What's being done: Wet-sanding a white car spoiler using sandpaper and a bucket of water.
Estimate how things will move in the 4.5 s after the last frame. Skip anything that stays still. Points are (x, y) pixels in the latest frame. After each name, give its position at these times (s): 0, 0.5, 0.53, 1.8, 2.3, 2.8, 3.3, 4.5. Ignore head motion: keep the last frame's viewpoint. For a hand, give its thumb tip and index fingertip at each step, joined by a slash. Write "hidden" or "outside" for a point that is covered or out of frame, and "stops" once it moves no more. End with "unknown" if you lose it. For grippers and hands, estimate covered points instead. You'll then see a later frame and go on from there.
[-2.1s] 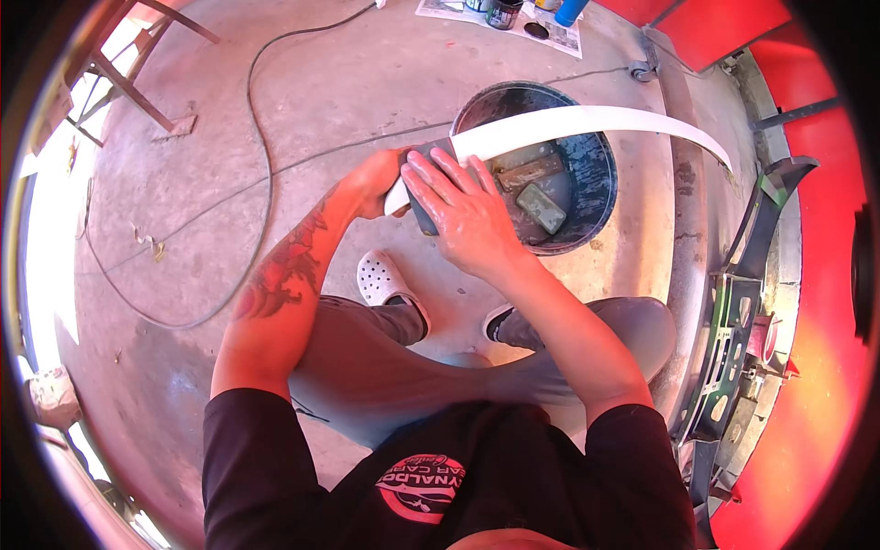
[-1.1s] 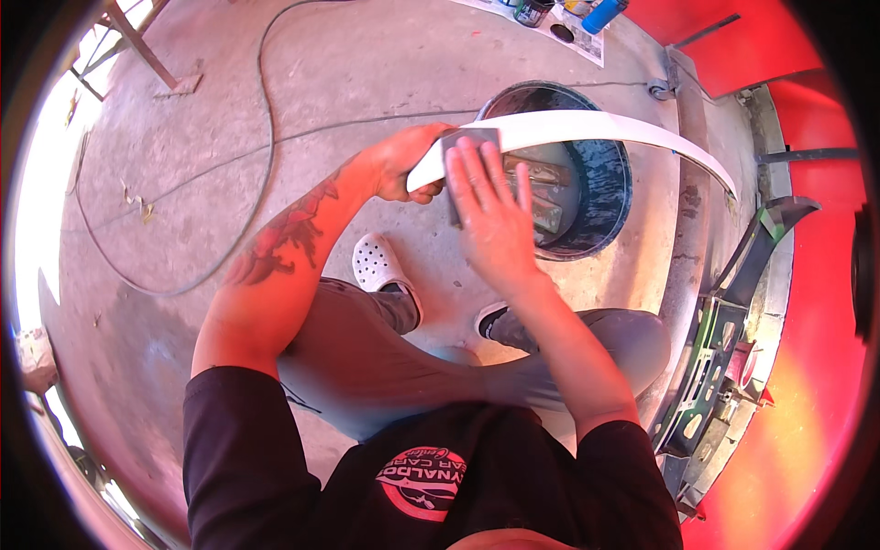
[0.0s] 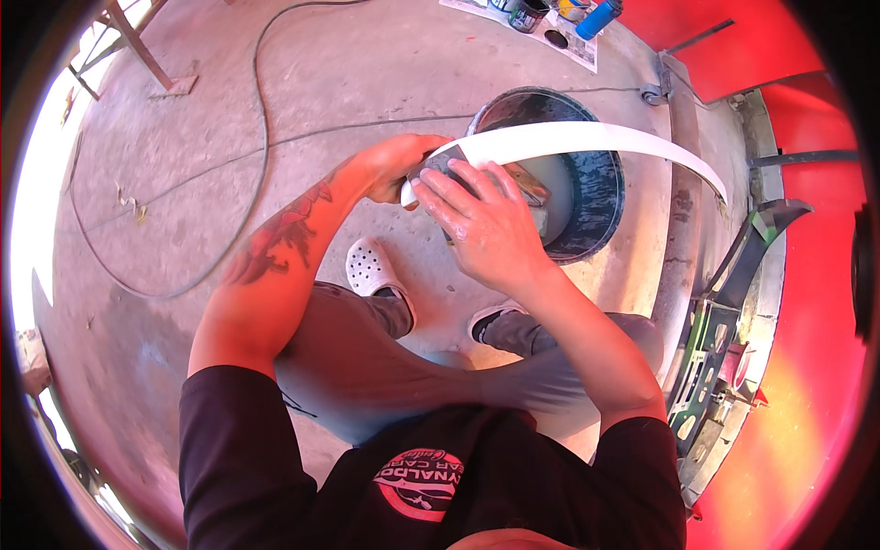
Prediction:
white car spoiler: (558, 136) (573, 132) (577, 131) (587, 131) (564, 136) (558, 141) (552, 141) (548, 137)
dark gray sandpaper: (443, 176) (515, 147) (539, 139) (561, 135) (528, 138) (480, 158) (441, 184) (445, 199)
left hand: (448, 137)/(464, 159) (438, 140)/(451, 165) (441, 139)/(452, 169) (440, 143)/(450, 171) (450, 139)/(460, 168) (453, 141)/(467, 162) (449, 144)/(461, 162) (460, 133)/(473, 160)
right hand: (465, 210)/(435, 177) (509, 179)/(488, 145) (526, 172)/(510, 136) (545, 161)/(537, 122) (514, 168)/(504, 128) (482, 194)/(464, 151) (456, 215)/(430, 179) (471, 222)/(446, 178)

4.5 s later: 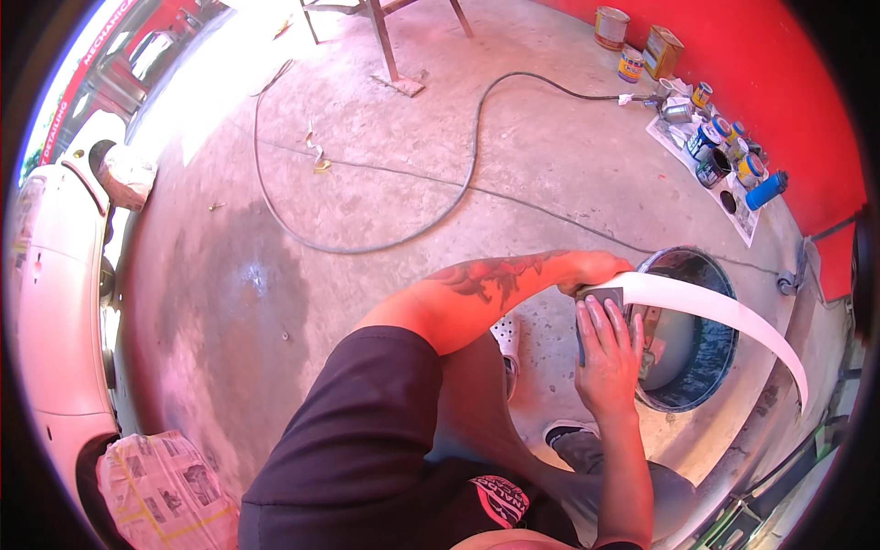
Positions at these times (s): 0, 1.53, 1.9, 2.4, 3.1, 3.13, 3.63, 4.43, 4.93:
white car spoiler: (693, 298) (713, 304) (725, 308) (733, 313) (728, 307) (726, 309) (725, 307) (717, 304) (718, 304)
dark gray sandpaper: (601, 313) (692, 303) (696, 303) (713, 303) (654, 295) (671, 298) (695, 306) (677, 300) (675, 288)
right hand: (609, 341)/(610, 298) (660, 322)/(676, 290) (667, 320)/(684, 292) (682, 314)/(700, 290) (646, 323)/(663, 286) (655, 325)/(673, 288) (671, 329)/(696, 295) (666, 327)/(684, 291) (667, 317)/(678, 278)

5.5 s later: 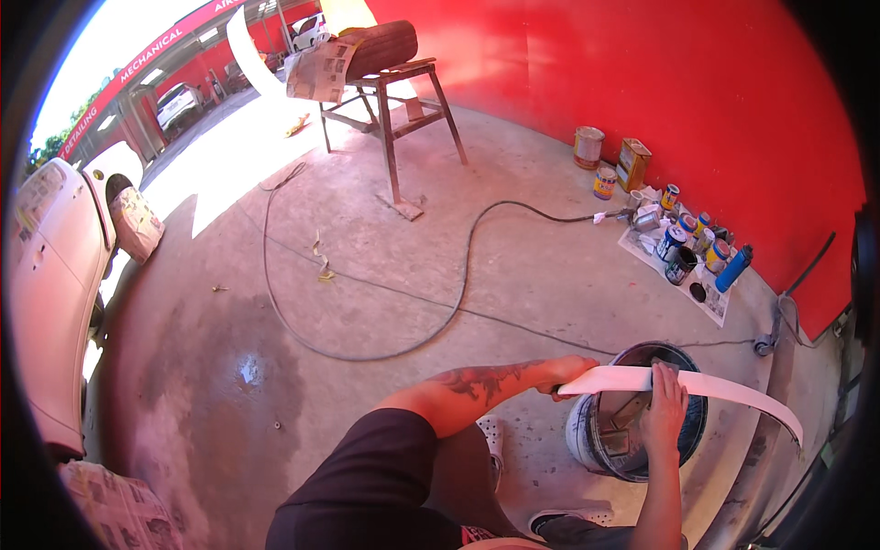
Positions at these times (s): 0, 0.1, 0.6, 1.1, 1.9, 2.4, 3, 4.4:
dark gray sandpaper: (664, 375) (691, 380) (657, 374) (644, 376) (628, 378) (595, 391) (643, 381) (616, 393)
right hand: (660, 400)/(663, 368) (677, 399)/(682, 369) (636, 397)/(644, 366) (619, 395)/(626, 367) (604, 400)/(614, 372) (586, 412)/(589, 386) (620, 404)/(626, 376) (599, 422)/(600, 390)

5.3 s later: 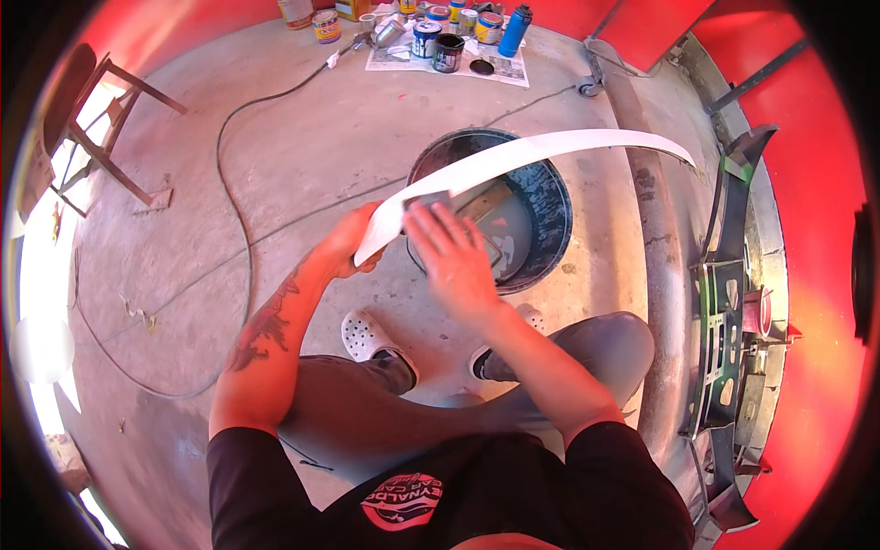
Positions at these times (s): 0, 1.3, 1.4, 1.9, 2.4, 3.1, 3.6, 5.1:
dark gray sandpaper: (428, 212) (468, 178) (435, 194) (493, 170) (487, 165) (489, 158) (403, 208) (399, 219)
right hand: (440, 253)/(416, 214) (443, 217)/(468, 169) (430, 231)/(442, 180) (484, 201)/(491, 157) (493, 199)/(481, 159) (494, 195)/(482, 159) (420, 242)/(396, 207) (413, 264)/(380, 243)

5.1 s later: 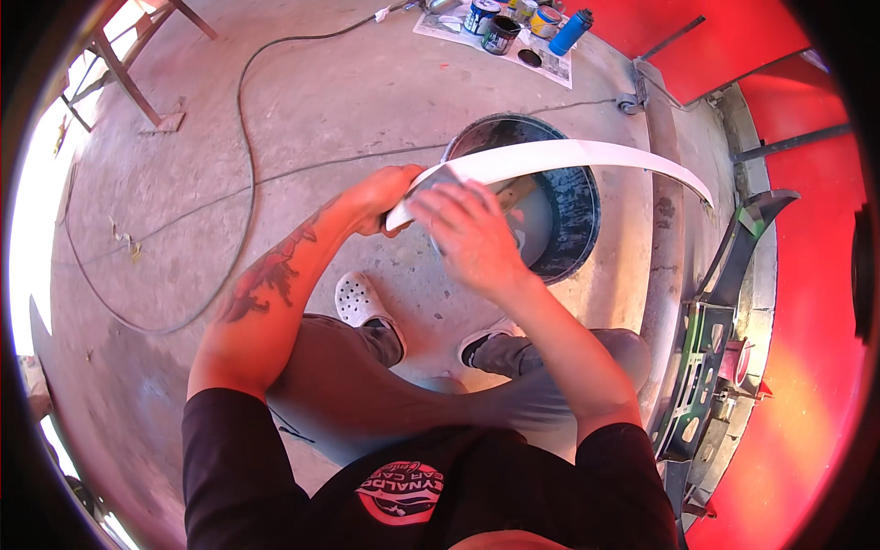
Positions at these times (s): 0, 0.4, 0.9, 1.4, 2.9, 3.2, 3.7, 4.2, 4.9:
white car spoiler: (547, 154) (548, 154) (545, 151) (551, 151) (544, 159) (531, 159) (530, 160) stops
dark gray sandpaper: (436, 190) (433, 199) (414, 214) (515, 170) (526, 226) (531, 233) (574, 207) (427, 217) (438, 216)
left hand: (419, 173)/(436, 192) (423, 174)/(440, 192) (424, 166)/(443, 187) (415, 171)/(437, 201) (426, 173)/(437, 198) (436, 166)/(443, 197) (434, 163)/(439, 198) (431, 143)/(437, 206) (441, 151)/(442, 208)
right hand: (438, 239)/(410, 210) (438, 243)/(413, 207) (402, 265)/(397, 218) (498, 201)/(503, 158) (535, 221)/(536, 204) (531, 239)/(529, 224) (589, 193)/(571, 168) (442, 238)/(414, 208) (454, 237)/(424, 204)

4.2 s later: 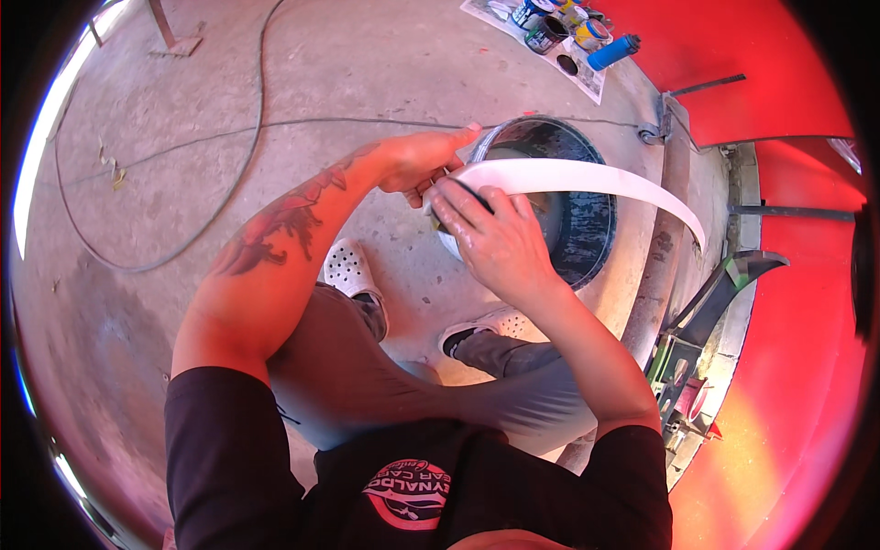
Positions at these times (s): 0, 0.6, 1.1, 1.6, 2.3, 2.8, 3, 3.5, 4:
white car spoiler: (567, 175) (568, 175) (576, 174) (584, 175) (592, 173) stops
dark gray sandpaper: (459, 202) (471, 204) (471, 195) (522, 179) (562, 173) (600, 180) (581, 176) (546, 170) (557, 173)
left hand: (477, 126)/(463, 191) (486, 137)/(469, 195) (474, 145)/(456, 193) (468, 147)/(443, 193) stops
right hand: (470, 227)/(448, 189) (482, 229)/(461, 188) (485, 228)/(480, 178) (518, 218)/(527, 166) (559, 203)/(579, 163) (583, 205)/(603, 167) (568, 207)/(592, 170) (540, 209)/(560, 164) (557, 209)/(577, 165)

